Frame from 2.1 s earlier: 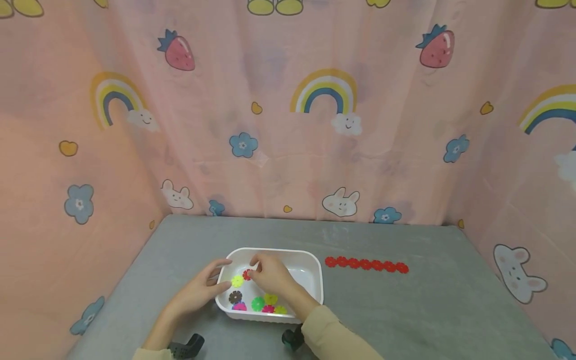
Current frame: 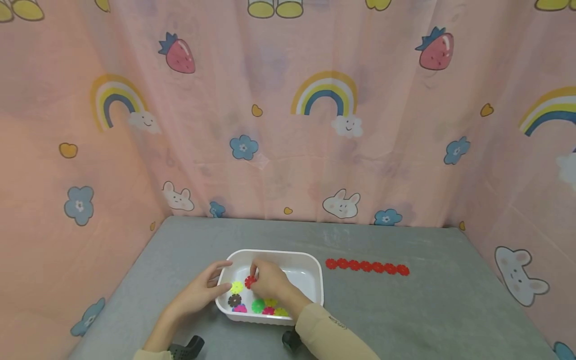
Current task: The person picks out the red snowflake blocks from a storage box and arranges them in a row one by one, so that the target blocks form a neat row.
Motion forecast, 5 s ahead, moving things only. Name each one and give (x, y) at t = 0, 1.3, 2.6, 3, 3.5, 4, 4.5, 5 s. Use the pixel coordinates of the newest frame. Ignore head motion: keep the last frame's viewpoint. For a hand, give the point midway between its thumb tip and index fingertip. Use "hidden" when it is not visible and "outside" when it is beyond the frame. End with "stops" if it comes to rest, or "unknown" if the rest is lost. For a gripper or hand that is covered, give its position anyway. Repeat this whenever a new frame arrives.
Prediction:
red snowflake block: (250, 282) (279, 275) (365, 270) (392, 267) (413, 265) (416, 270) stops
right hand: (260, 281) (289, 273) (374, 269) (401, 265) (421, 261) (424, 265) (427, 265) (417, 262)

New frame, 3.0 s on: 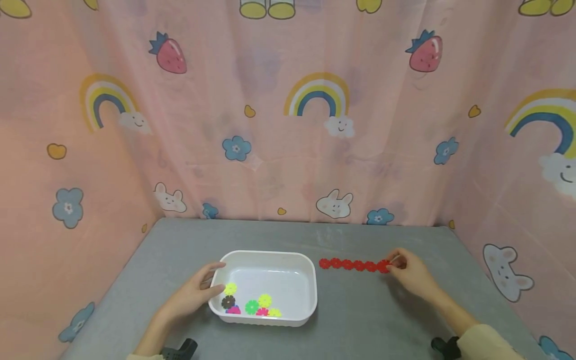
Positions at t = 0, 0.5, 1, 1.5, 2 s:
red snowflake block: (384, 266) (405, 264) (408, 269) stops
right hand: (393, 263) (413, 259) (416, 263) (418, 263) (408, 260)

